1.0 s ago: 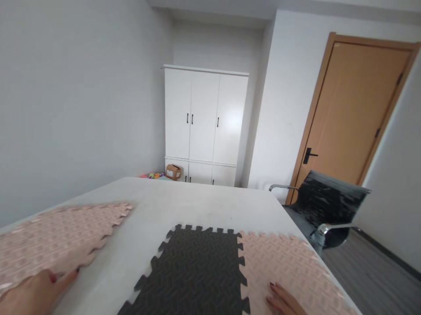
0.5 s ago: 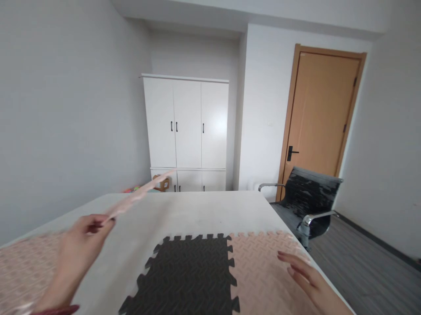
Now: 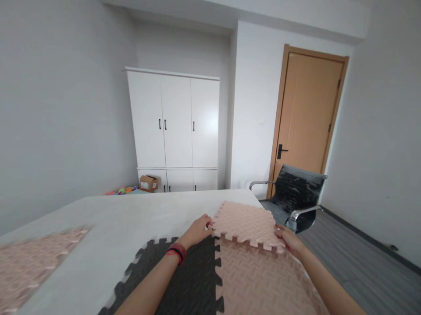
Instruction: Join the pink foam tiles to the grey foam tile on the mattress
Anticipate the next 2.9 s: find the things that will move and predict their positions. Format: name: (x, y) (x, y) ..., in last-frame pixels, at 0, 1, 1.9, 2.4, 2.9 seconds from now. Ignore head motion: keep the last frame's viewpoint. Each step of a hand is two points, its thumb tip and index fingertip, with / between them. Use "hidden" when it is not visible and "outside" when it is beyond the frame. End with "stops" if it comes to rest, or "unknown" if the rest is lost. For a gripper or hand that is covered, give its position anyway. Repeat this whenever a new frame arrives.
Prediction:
pink foam tile: (246, 222) (239, 212) stops
left hand: (214, 228)/(212, 228) (219, 228)/(216, 228) (239, 246)/(235, 229) (249, 248)/(239, 231) (246, 243)/(237, 234)
right hand: (274, 230)/(273, 224) (266, 221)/(266, 216) (267, 237)/(261, 227) (255, 239)/(254, 229) (250, 239)/(242, 232)

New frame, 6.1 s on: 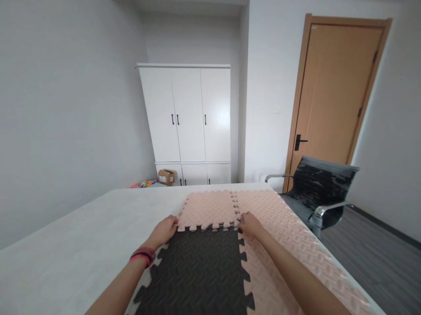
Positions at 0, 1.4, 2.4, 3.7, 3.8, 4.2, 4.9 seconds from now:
left hand: (179, 224)/(177, 225) (182, 223)/(178, 226) (187, 237)/(192, 232) (206, 238)/(206, 233) (201, 235)/(200, 231) (181, 215)/(176, 216) (187, 215)/(183, 214)
right hand: (240, 223)/(242, 220) (238, 224)/(238, 219) (238, 229)/(238, 221) (237, 231)/(236, 226) (246, 229)/(243, 224) (297, 218)/(295, 218) (291, 217)/(291, 213)

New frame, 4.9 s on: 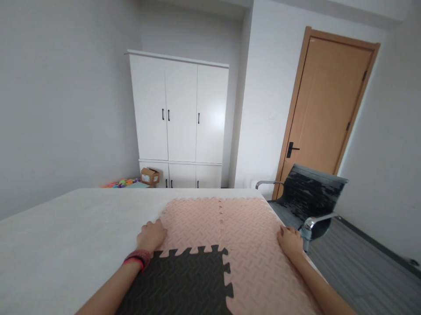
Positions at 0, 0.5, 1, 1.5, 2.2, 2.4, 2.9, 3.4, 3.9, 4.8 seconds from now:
left hand: (162, 227)/(157, 225) (225, 229)/(223, 220) (221, 226)/(222, 215) (223, 212)/(220, 209) (223, 204)/(221, 200) (224, 206)/(221, 203) (224, 232)/(225, 219) (222, 244)/(222, 225) (209, 250)/(210, 224) (180, 248)/(180, 222)

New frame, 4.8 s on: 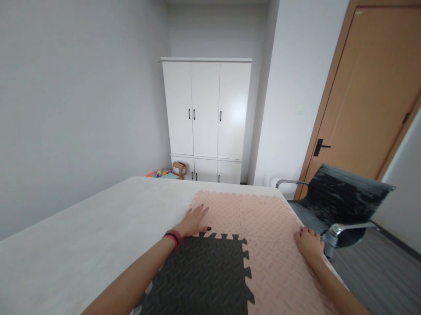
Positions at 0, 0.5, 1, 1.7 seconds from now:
left hand: (209, 232)/(208, 211) (194, 230)/(193, 215) (210, 225)/(209, 211) (256, 254)/(253, 238)
right hand: (300, 233)/(303, 231) (301, 234)/(303, 231) (313, 235)/(312, 226) (306, 265)/(295, 247)

